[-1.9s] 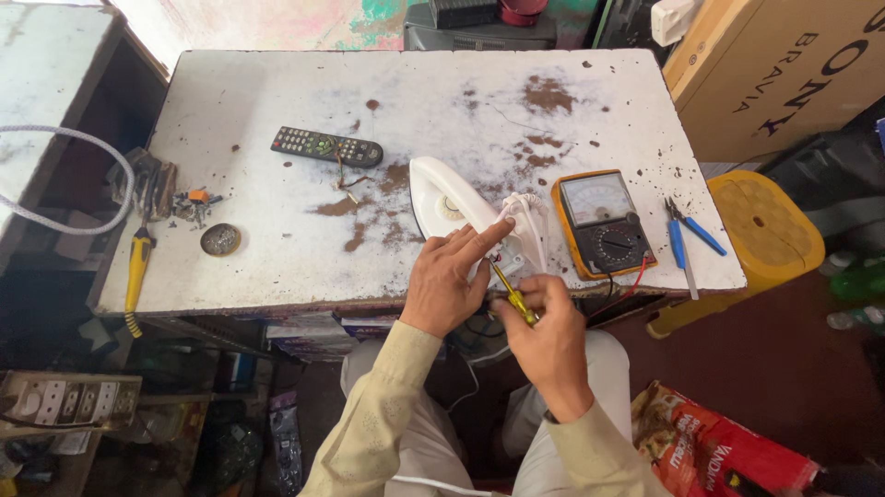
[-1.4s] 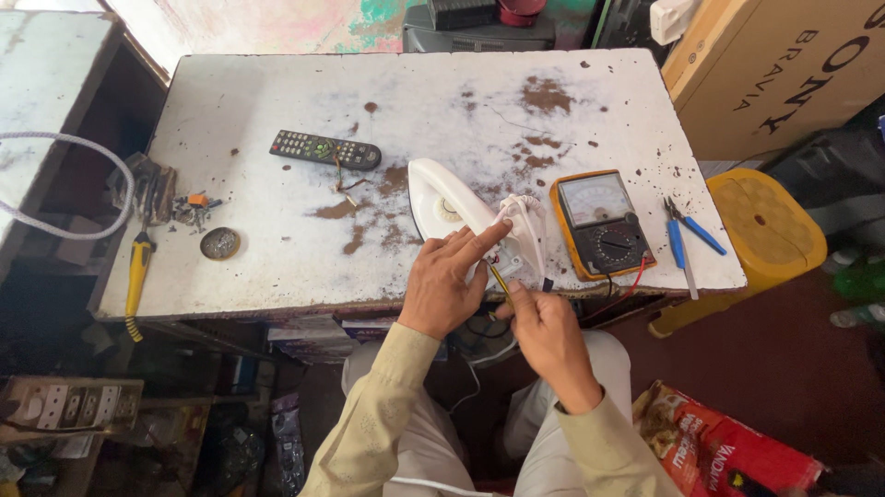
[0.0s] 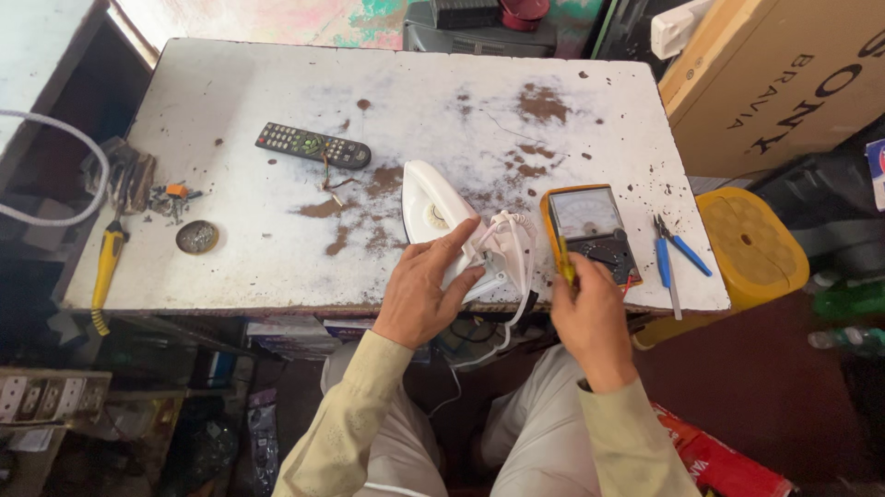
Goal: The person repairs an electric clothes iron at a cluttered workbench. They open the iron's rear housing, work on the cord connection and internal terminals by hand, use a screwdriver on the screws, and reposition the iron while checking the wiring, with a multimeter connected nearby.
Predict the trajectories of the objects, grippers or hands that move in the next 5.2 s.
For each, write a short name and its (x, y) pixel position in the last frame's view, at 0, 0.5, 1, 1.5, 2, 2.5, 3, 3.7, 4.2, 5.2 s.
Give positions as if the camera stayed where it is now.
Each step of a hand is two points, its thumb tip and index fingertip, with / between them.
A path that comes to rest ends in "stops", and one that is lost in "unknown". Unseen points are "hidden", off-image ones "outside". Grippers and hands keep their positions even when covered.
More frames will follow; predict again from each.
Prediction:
yellow-handled screwdriver: (564, 255) (525, 250) (517, 243) stops
white iron rear cover: (512, 253) (512, 253) (484, 279) (462, 288) (462, 299) (455, 285) (452, 282) (458, 275) (458, 290) (442, 281)
white power cord with plug: (501, 342) (501, 342) (507, 310) (530, 299) (542, 291) (534, 295) (539, 292) (540, 286) (539, 279) (524, 281)
left hand: (480, 275)/(472, 220) (456, 260)/(456, 209) (444, 288)/(456, 209) (473, 306)/(471, 215) (472, 303)/(472, 223) (490, 300)/(478, 225) (492, 299)/(480, 228) (488, 293)/(480, 224) (495, 296)/(483, 226) (489, 293)/(485, 226)
right hand: (559, 272)/(570, 256) (522, 263)/(532, 248) (498, 284)/(507, 238) (502, 291)/(518, 258) (518, 284)/(515, 266) (509, 281)/(517, 259) (516, 281)/(522, 250) (514, 277)/(522, 249) (506, 272)/(513, 245) (502, 273)/(513, 255)

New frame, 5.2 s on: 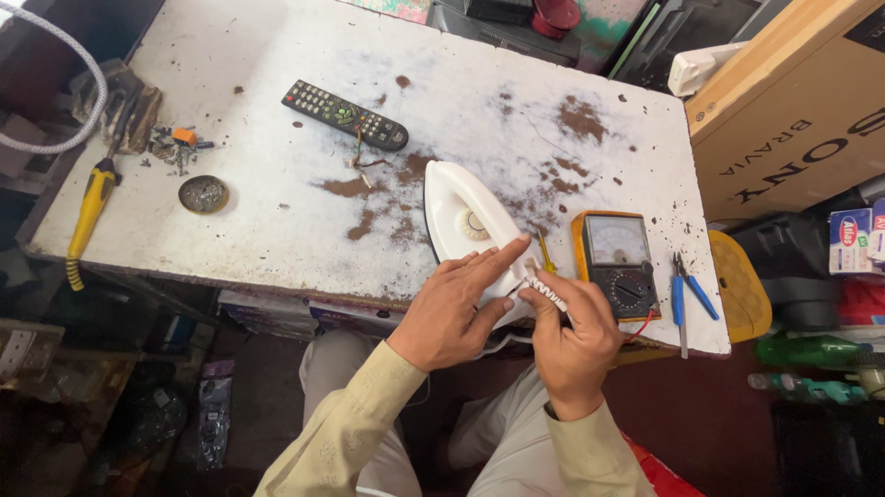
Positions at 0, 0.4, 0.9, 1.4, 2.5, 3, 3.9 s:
white electric clothes iron: (472, 221) (471, 223) (470, 225) (469, 225) (472, 225) (469, 221) (499, 231)
white iron rear cover: (516, 301) (513, 300) (512, 296) (504, 294) (505, 288) (502, 282) (505, 267)
white power cord with plug: (557, 301) (566, 294) (572, 321) (561, 321) (556, 320) (546, 320) (566, 334)
left hand: (508, 304)/(519, 236) (510, 318)/(518, 241) (516, 315)/(518, 238) (523, 318)/(511, 236) (516, 299)/(513, 237) (507, 290)/(503, 230) (515, 236)/(515, 179)
right hand: (527, 286)/(543, 271) (533, 284)/(550, 272) (510, 328)/(552, 276) (476, 331)/(547, 284) (483, 321)/(535, 282) (501, 314)/(526, 275) (545, 289)/(547, 269)

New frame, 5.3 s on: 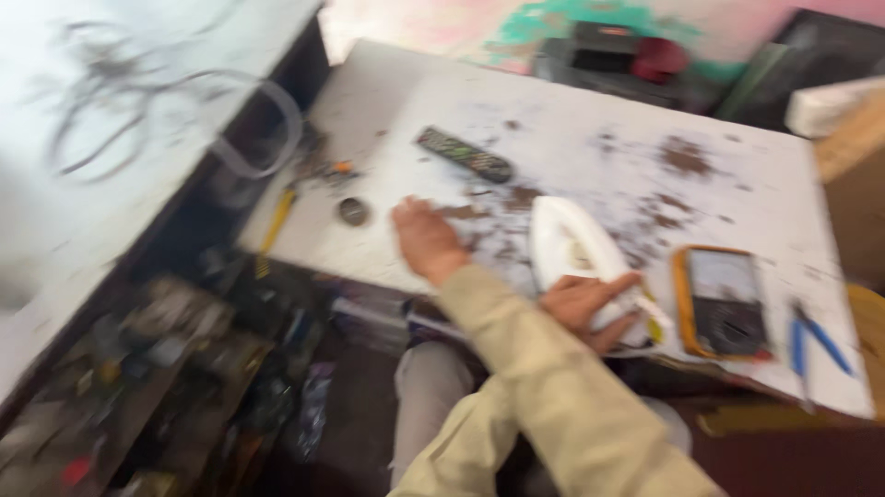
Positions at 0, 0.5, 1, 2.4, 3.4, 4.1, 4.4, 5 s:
white electric clothes iron: (581, 262) (566, 259) (572, 256) (565, 255) (564, 254) (563, 253) (572, 255) (587, 252)
yellow-handled screwdriver: (651, 320) (651, 320) (651, 320) (651, 320) (651, 320) (651, 320) (651, 320) (641, 305)
white iron rear cover: (629, 315) (606, 311) (615, 309) (588, 308) (586, 309) (587, 309) (600, 300) (612, 290)
small metal screw: hidden hidden hidden hidden hidden hidden (595, 303) (614, 290)
left hand: (635, 319)/(635, 272) (615, 313)/(614, 268) (627, 316)/(627, 266) (597, 309)/(597, 266) (594, 308)/(593, 264) (591, 307)/(592, 265) (602, 287)/(600, 239) (616, 264)/(613, 216)
right hand: (397, 223)/(391, 214) (391, 254)/(398, 246) (413, 267)/(416, 262) (587, 328)/(599, 317) (580, 326)/(591, 320) (566, 334)/(578, 326) (597, 328)/(608, 306) (621, 318)/(629, 293)

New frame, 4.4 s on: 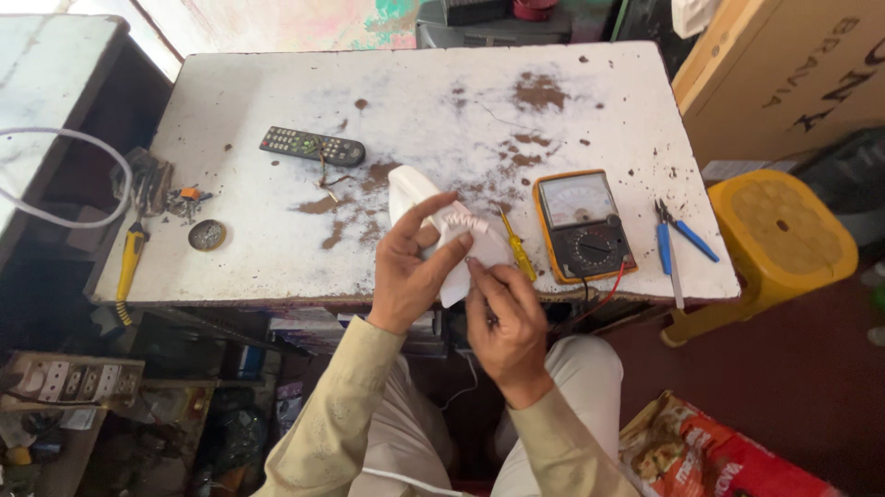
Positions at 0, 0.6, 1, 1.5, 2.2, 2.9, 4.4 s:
yellow-handled screwdriver: (517, 246) (517, 244) (518, 242) (560, 263) (493, 315) (484, 309) (477, 304)
white iron rear cover: (470, 257) (470, 244) (466, 252) (469, 265) (461, 272) stops
left hand: (466, 244)/(455, 197) (464, 219)/(454, 172) (456, 231)/(447, 183) (466, 249)/(456, 204) (468, 261)/(459, 219) stops
right hand: (475, 285)/(475, 261) (484, 269)/(477, 244) (518, 258)/(522, 237) (563, 293)/(562, 271) (483, 312)/(484, 287) (476, 311)/(477, 287) (479, 297)/(480, 325)

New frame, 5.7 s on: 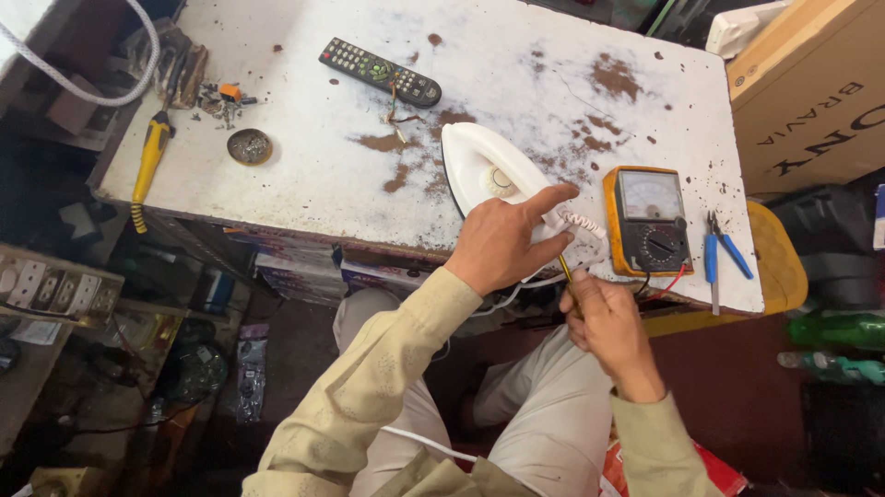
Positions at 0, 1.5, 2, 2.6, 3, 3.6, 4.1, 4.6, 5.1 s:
yellow-handled screwdriver: (570, 277) (543, 297) (529, 281) (530, 289) (526, 293) (513, 270) (505, 281) (501, 285) (498, 288)
white iron rear cover: (564, 244) (540, 244) (544, 247) (538, 247) (527, 246) (514, 229) (518, 248) (528, 246) (526, 244)
left hand: (570, 237)/(571, 188) (547, 250)/(552, 194) (522, 239)/(542, 193) (519, 238)/(537, 193) (522, 228)/(528, 191) (507, 194)/(516, 160) (517, 234)/(524, 197) stops
right hand: (581, 271)/(566, 307) (556, 277)/(536, 307) (540, 285)/(538, 273) (535, 286)/(541, 266) (538, 288)/(542, 269) (528, 270)/(534, 246) (521, 288)/(520, 276) (519, 286)/(506, 291) (503, 292)/(502, 283)

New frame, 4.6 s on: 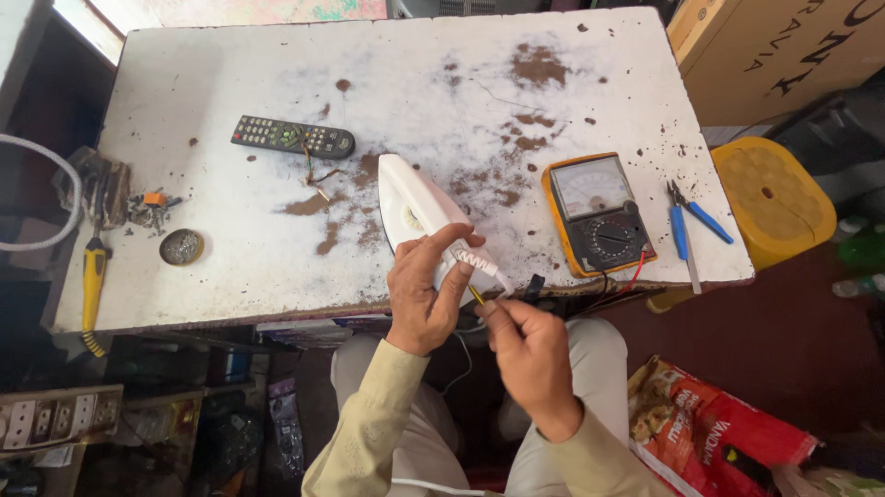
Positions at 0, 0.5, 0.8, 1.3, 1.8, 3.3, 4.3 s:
yellow-handled screwdriver: (483, 302) (482, 306) (483, 296) (478, 292) (527, 238) (533, 223) hidden
white iron rear cover: (466, 277) (466, 274) (467, 275) (464, 272) (394, 255) (363, 258) (363, 258)
white power cord with plug: (465, 348) (465, 348) (465, 348) (465, 348) (465, 348) (470, 495) (216, 443)
left hand: (469, 261)/(466, 228) (467, 259)/(465, 221) (467, 258)/(466, 222) (465, 255)/(463, 216) (376, 241)/(371, 191) outside (268, 396)/(271, 377)
right hand: (487, 307)/(479, 313) (475, 316)/(474, 306) (484, 313)/(487, 297) (482, 306)/(472, 315) (526, 252)/(534, 239) (503, 489)/(492, 486) (384, 393)/(371, 360)

